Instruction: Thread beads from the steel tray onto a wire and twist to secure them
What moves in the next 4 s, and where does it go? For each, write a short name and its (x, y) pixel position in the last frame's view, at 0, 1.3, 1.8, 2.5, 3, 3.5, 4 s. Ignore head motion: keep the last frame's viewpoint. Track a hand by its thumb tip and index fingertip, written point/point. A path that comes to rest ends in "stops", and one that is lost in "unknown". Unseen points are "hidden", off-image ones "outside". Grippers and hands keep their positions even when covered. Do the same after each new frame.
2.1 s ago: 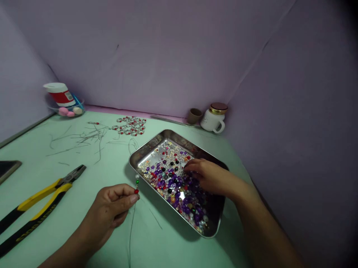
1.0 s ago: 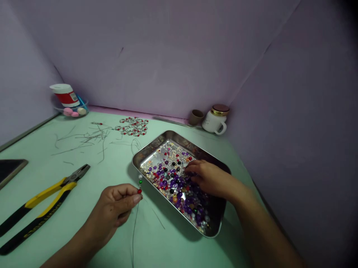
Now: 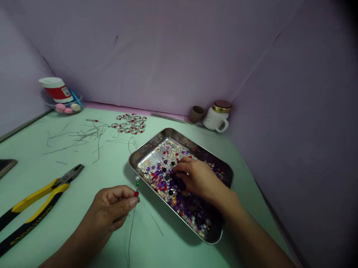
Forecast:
right hand: (181, 173)/(173, 173) (193, 195)/(188, 195) (195, 184)/(194, 185) (191, 204)/(180, 209) (201, 191)/(187, 193) (192, 179)/(188, 182) (184, 181)/(179, 181)

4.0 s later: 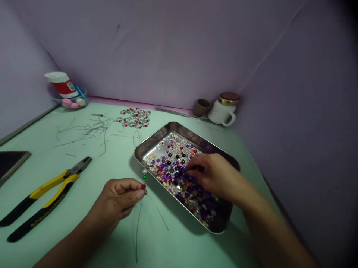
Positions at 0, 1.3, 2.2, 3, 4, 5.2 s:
thin wire with red, green and white beads: (143, 187) (147, 206) (144, 209) (142, 209) (144, 212) (146, 200)
left hand: (147, 193)/(145, 196) (146, 206)/(147, 213) (144, 208)/(145, 213) (142, 206)/(142, 212) (148, 207)/(146, 210) (149, 203)/(148, 207)
right hand: (189, 173)/(185, 174) (148, 203)/(151, 214) (142, 206)/(148, 217) (139, 201)/(143, 209) (138, 205)/(149, 208) (143, 205)/(147, 200)

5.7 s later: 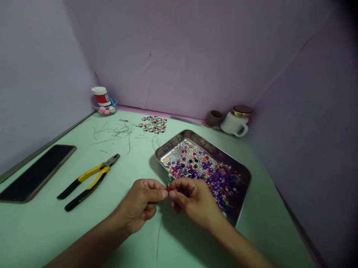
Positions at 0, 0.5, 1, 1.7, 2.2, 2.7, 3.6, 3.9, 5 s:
thin wire with red, green and white beads: (168, 189) (162, 181) (160, 184) (161, 183) (163, 182) (163, 182) (152, 174) (148, 169) (148, 167)
left hand: (171, 192)/(162, 195) (163, 183)/(158, 186) (161, 186)/(156, 191) (163, 186)/(157, 190) (164, 185)/(158, 188) (164, 184)/(159, 187) (157, 177)/(151, 180) (152, 173)/(146, 174) (151, 170)/(148, 172)
right hand: (169, 193)/(168, 192) (215, 163)/(208, 161) (199, 182)/(194, 184) (196, 181)/(193, 182) (198, 179)/(197, 183) (200, 176)/(198, 179) (158, 221)/(156, 211) (161, 214)/(160, 205) (163, 214)/(161, 211)

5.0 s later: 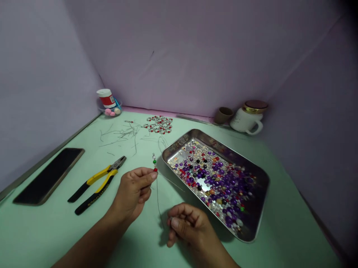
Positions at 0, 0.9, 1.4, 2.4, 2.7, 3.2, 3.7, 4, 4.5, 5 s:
thin wire with red, green and white beads: (156, 170) (162, 175) (164, 176) (165, 178) (166, 178) (166, 176) (166, 177) (166, 177) (167, 177) (164, 174)
left hand: (159, 174)/(155, 175) (165, 178)/(161, 180) (167, 179)/(163, 182) (168, 181)/(163, 183) (169, 180)/(164, 184) (169, 180)/(165, 182) (170, 180)/(166, 184) (171, 180)/(166, 184) (170, 179)/(166, 184) (167, 176)/(163, 179)
right hand: (173, 222)/(171, 218) (171, 220)/(170, 218) (167, 224)/(165, 226) (171, 221)/(167, 221) (167, 221)/(164, 221) (220, 190)/(221, 196) (215, 188)/(205, 183) (220, 171)/(215, 175) (217, 160)/(214, 162) (212, 177)/(212, 178)

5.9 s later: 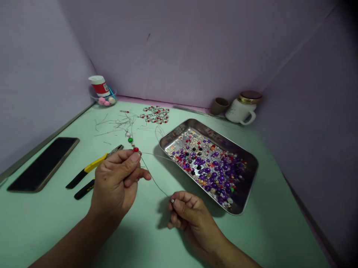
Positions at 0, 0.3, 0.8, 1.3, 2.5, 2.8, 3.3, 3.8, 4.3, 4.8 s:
thin wire with red, green and white beads: (136, 150) (139, 153) (152, 165) (168, 178) (184, 189) (181, 187) (177, 183) (182, 186) (187, 196) (190, 195)
small white pearl bead: (173, 200) (172, 200) (168, 203) (169, 184) (184, 194) (182, 191) (178, 188) (181, 192) hidden hidden
left hand: (139, 155)/(139, 156) (141, 158)/(140, 157) (152, 163)/(143, 166) (172, 180)/(164, 184) (187, 195)/(183, 201) (186, 191)/(181, 196) (182, 186)/(175, 193) (188, 191)/(177, 200) (189, 201)/(180, 209) (186, 208)/(186, 217)
right hand: (173, 200)/(172, 202) (173, 200)/(171, 203) (182, 206)/(176, 196) (197, 206)/(188, 202) (190, 196)/(187, 201) (184, 196)/(182, 200) (173, 207)/(176, 211) (181, 205)/(182, 194) (182, 197)/(186, 199) (185, 193)/(189, 195)

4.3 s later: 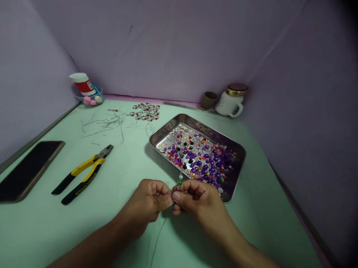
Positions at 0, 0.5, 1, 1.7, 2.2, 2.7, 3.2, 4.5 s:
thin wire with red, green and white beads: (176, 191) (180, 190) (184, 189) (189, 185) (183, 198) (178, 199) (179, 199) (175, 192)
small white pearl bead: hidden hidden hidden hidden hidden hidden (176, 206) (175, 196)
left hand: (179, 195)/(171, 204) (176, 202)/(176, 211) (174, 220)/(184, 207) (177, 218)/(179, 215) (157, 200)/(155, 205) (179, 211)/(175, 216) (177, 212)/(172, 214) (175, 201)/(172, 207)
right hand: (170, 192)/(176, 194) (174, 188)/(179, 189) (178, 185)/(182, 186) (184, 181)/(187, 180) (175, 203)/(183, 201) (170, 202)/(177, 204) (173, 198)/(178, 206) (172, 203)/(175, 203)

